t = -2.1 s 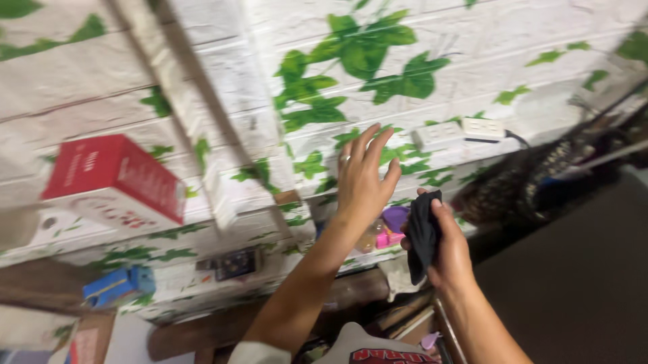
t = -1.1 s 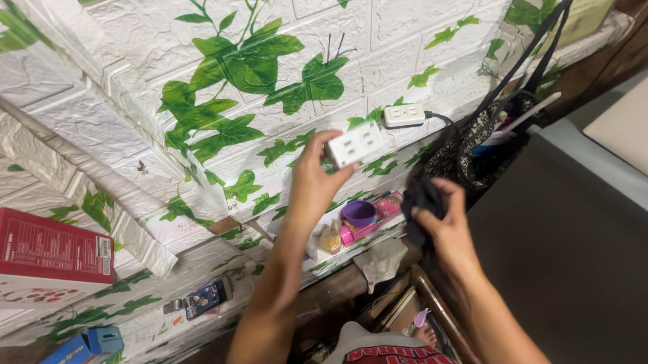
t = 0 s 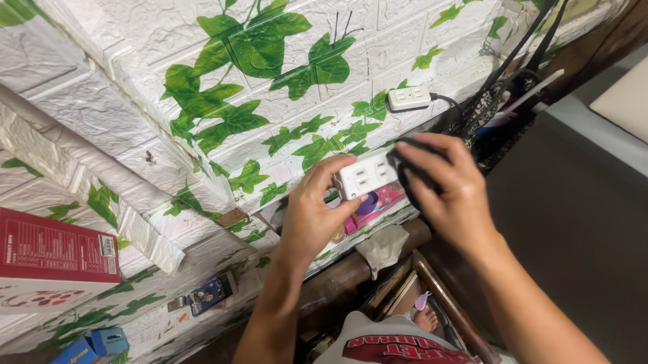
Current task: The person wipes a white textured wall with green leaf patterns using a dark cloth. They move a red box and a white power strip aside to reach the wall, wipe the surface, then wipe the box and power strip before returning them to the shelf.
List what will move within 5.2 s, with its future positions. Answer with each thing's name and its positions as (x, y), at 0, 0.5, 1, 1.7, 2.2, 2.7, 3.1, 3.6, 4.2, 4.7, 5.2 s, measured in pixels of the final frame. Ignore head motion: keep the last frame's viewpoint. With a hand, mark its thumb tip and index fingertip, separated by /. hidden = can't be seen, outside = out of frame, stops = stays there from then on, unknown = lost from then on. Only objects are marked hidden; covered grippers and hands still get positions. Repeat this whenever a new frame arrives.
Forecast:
black cloth: (415, 170) (396, 193) (404, 196) (403, 190) (407, 193) (396, 189) (408, 235) (397, 224) (372, 216) (320, 216) (272, 210)
white cordless socket block: (369, 174) (363, 172) (381, 185) (371, 186) (351, 171) (371, 183) (361, 178) (342, 191) (326, 194) (298, 205) (288, 222)
left hand: (362, 199)/(349, 160) (375, 198)/(349, 165) (371, 206)/(363, 185) (361, 209)/(349, 157) (353, 200)/(323, 148) (371, 210)/(343, 156) (363, 206)/(330, 152) (336, 188)/(322, 164) (322, 188)/(299, 176) (290, 202)/(259, 188) (233, 222)/(261, 196)
right hand: (413, 179)/(404, 149) (406, 185)/(407, 153) (411, 187)/(410, 165) (414, 183)/(406, 161) (409, 187)/(402, 169) (391, 195)/(386, 168) (407, 225)/(391, 206) (396, 211)/(393, 192) (370, 219)/(368, 197) (325, 234)/(314, 213) (294, 235)/(268, 210)

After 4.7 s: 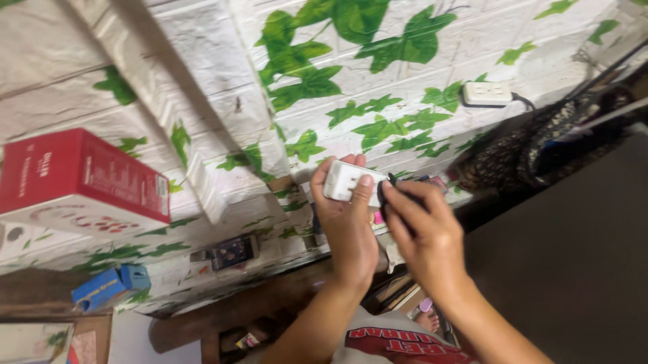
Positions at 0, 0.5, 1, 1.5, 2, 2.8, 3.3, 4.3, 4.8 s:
black cloth: (390, 199) (346, 182) (369, 199) (372, 203) (360, 214) (357, 237) (354, 250) (316, 268) (334, 264)
white cordless socket block: (355, 185) (335, 201) (330, 196) (334, 196) (333, 196) (317, 194) (321, 198) (222, 200) (222, 185)
left hand: (361, 178)/(329, 159) (298, 187)/(327, 168) (291, 180)/(321, 163) (296, 179)/(326, 159) (298, 183)/(325, 159) (282, 187)/(307, 159) (283, 189)/(304, 161) (214, 206)/(215, 187) (229, 194)/(213, 197)
right hand: (390, 218)/(386, 194) (361, 212)/(345, 182) (384, 233)/(359, 205) (376, 227)/(356, 200) (368, 234)/(351, 203) (364, 250)/(346, 218) (361, 252)/(339, 225) (324, 266)/(303, 247) (342, 262)/(321, 244)

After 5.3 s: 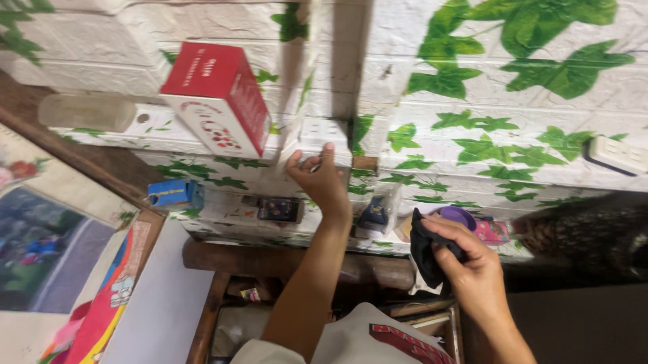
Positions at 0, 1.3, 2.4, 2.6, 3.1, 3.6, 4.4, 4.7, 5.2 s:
black cloth: (427, 251) (637, 306) outside (636, 244) (640, 236) (598, 278) outside (637, 258) (639, 249)
white power strip with short black cord: (618, 155) (640, 159) (578, 218) (581, 233) (563, 227) (535, 212) (558, 231) (542, 231) (523, 239)
left hand: (328, 147)/(303, 153) (645, 179)/outside (595, 206)/(620, 193) (595, 221)/(627, 208) (589, 218)/(594, 198) (568, 226)/(561, 180) (584, 244)/(588, 211) (582, 250)/(568, 211) (522, 206)/(545, 213)
right hand: (436, 248)/(427, 225) outside/(641, 274) (636, 275)/outside (629, 262)/(646, 235) (623, 253)/outside (612, 293)/(608, 259) (646, 283)/outside (639, 275)/outside (607, 279)/(623, 241)

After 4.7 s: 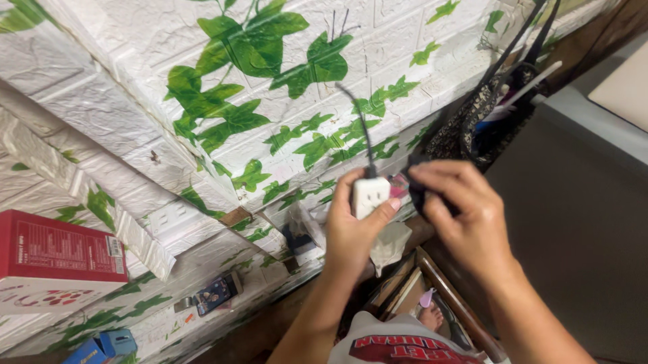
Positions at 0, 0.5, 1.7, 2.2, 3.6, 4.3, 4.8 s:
black cloth: (418, 187) (418, 178) (370, 226) (373, 207) (385, 220) (298, 247) (209, 322)
white power strip with short black cord: (372, 198) (372, 208) (366, 191) (365, 189) (359, 195) (266, 239) outside
left hand: (394, 199)/(375, 173) (347, 188)/(372, 180) (349, 186)/(362, 167) (340, 182)/(362, 164) (337, 183)/(346, 161) (254, 257)/(241, 221) outside
right hand: (429, 198)/(417, 171) (421, 209)/(403, 181) (386, 241)/(370, 214) (377, 245)/(365, 215) (397, 234)/(380, 209) (314, 266)/(290, 251) (227, 325)/(197, 321)

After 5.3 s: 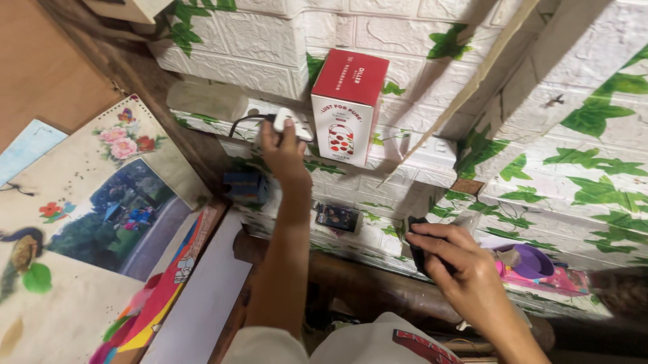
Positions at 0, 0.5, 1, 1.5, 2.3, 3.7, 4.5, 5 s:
black cloth: (418, 246) (415, 243) (486, 229) (621, 222) outside outside outside outside
white power strip with short black cord: (293, 125) (300, 123) (304, 135) (304, 135) (304, 135) hidden hidden hidden
left hand: (287, 124)/(267, 118) (298, 120)/(276, 127) (297, 147)/(271, 143) (604, 215)/(586, 184) outside outside outside outside
right hand: (430, 258)/(413, 238) (426, 257)/(410, 235) (495, 225)/(503, 206) outside outside outside outside outside

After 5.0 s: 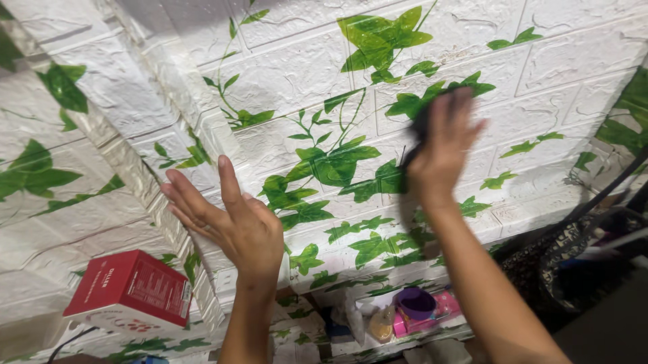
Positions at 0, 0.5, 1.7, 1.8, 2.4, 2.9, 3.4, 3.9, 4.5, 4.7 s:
black cloth: (430, 121) (303, 144) (421, 97) (382, 113) (395, 105) (421, 100) (440, 95) (438, 99) (407, 109) (350, 121)
left hand: (242, 196)/(224, 161) (242, 199)/(237, 159) (247, 196)/(250, 175) (247, 194)/(251, 174) stops
right hand: (428, 135)/(443, 94) (303, 167)/(288, 134) (417, 120)/(422, 78) (394, 129)/(391, 92) (405, 119)/(401, 84) (417, 111)/(413, 81) (435, 104)/(435, 71) (442, 107)/(432, 77) (418, 120)/(405, 88) (366, 132)/(348, 106)

